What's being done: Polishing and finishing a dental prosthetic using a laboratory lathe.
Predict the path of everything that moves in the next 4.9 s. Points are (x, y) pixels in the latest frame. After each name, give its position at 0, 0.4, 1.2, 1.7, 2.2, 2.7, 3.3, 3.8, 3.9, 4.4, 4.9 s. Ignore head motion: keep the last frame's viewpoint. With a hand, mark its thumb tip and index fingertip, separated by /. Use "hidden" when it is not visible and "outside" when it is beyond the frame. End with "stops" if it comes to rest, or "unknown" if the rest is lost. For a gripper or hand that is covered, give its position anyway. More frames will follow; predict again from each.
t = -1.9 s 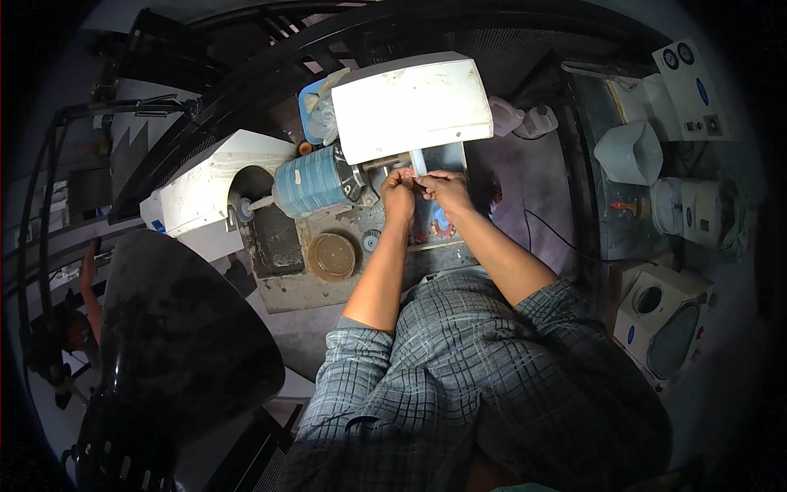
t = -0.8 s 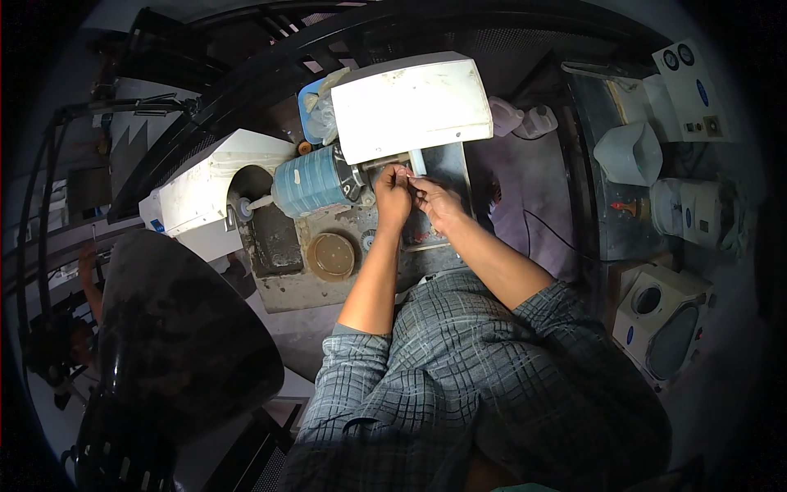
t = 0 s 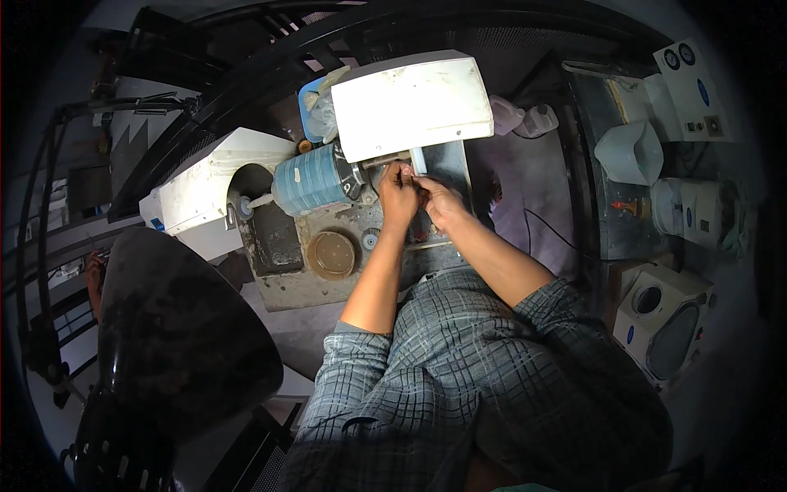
small pink dental prosthetic: (409, 172) (408, 173) (408, 176) (408, 173) (410, 172) (411, 174) (395, 185) hidden hidden hidden hidden
left hand: (406, 164)/(409, 169) (404, 164)/(407, 169) (405, 171)/(411, 174) (406, 164)/(413, 167) (407, 164)/(414, 168) (408, 166)/(417, 169) (388, 181)/(399, 183) (322, 277)/(320, 264) (317, 285)/(315, 271) (308, 305)/(305, 293) (309, 309)/(308, 297)
right hand: (418, 174)/(416, 172) (417, 174)/(415, 172) (416, 179)/(415, 178) (417, 174)/(419, 174) (418, 174)/(420, 173) (420, 174)/(421, 173) (403, 187)/(402, 188) (340, 273)/(333, 266) (335, 282)/(328, 275) (326, 302)/(318, 294) (329, 302)/(320, 293)

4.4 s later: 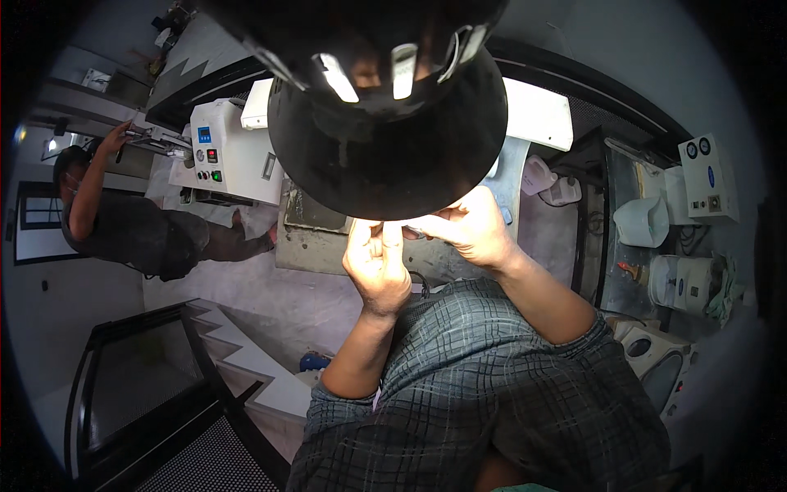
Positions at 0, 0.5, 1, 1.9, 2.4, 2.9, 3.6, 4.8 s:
small pink dental prosthetic: hidden hidden hidden (450, 206) (467, 181) (461, 181) stops
left hand: (396, 218)/(396, 207) (397, 220)/(400, 209) (387, 205)/(388, 197) (441, 201)/(443, 205) (469, 175)/(471, 182) (464, 172)/(468, 179) stops
right hand: (420, 218)/(410, 211) (422, 218)/(413, 211) (427, 217)/(423, 207) (456, 209)/(453, 209) (472, 186)/(469, 185) stops

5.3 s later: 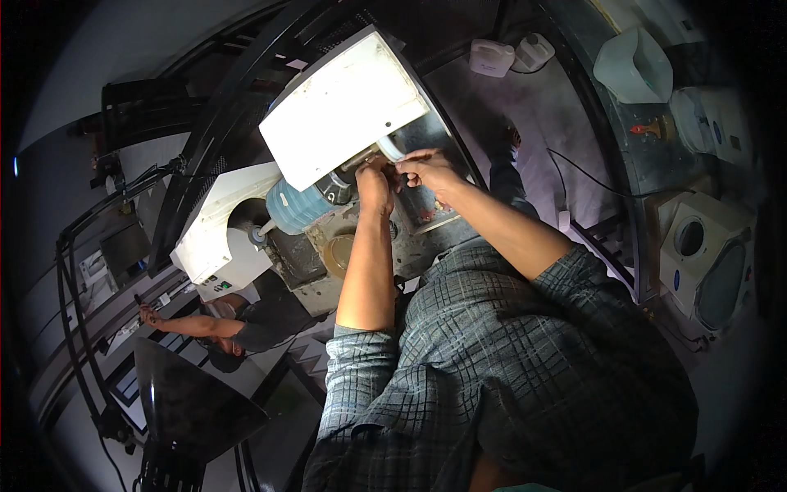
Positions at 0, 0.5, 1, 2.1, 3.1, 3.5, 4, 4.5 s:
small pink dental prosthetic: (390, 165) (391, 164) (392, 164) (391, 164) (394, 163) (367, 191) (314, 313) (315, 315)
left hand: (383, 156)/(393, 156) (383, 156)/(394, 157) (383, 155)/(395, 156) (383, 155)/(395, 154) (388, 151)/(397, 155) (354, 194)/(364, 193) (302, 316)/(305, 309) (316, 313)/(307, 302)
right hand: (398, 162)/(398, 161) (399, 161)/(399, 160) (400, 161)/(400, 159) (401, 160)/(400, 160) (403, 159)/(403, 159) (377, 195)/(371, 190) (321, 304)/(314, 301) (320, 314)/(311, 302)

